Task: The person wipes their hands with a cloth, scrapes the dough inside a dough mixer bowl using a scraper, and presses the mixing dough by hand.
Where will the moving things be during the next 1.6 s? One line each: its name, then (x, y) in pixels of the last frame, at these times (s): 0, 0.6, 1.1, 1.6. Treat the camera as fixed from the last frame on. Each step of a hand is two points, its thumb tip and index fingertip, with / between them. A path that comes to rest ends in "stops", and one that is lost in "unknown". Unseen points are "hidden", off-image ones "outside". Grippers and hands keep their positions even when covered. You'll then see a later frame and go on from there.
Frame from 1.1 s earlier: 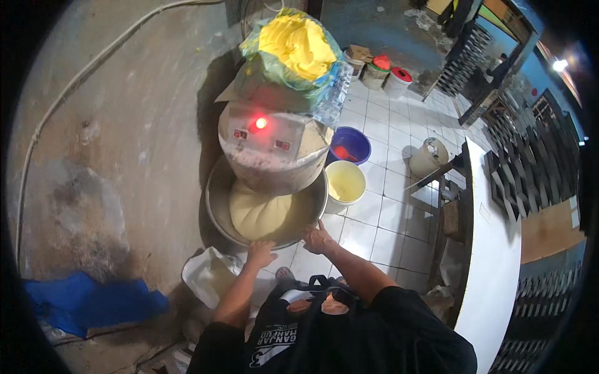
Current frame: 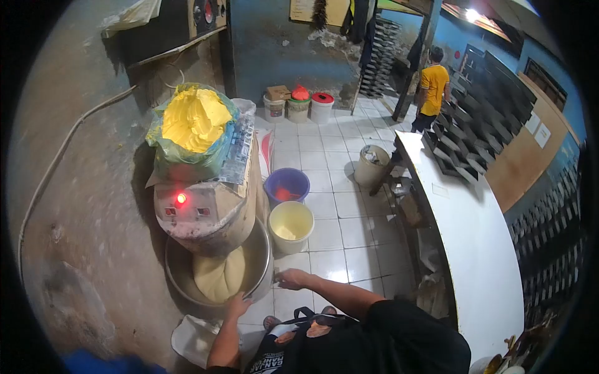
right hand: (282, 286)/(278, 279) (359, 291)/(363, 288) (328, 285)/(327, 280) (329, 297)/(330, 295)

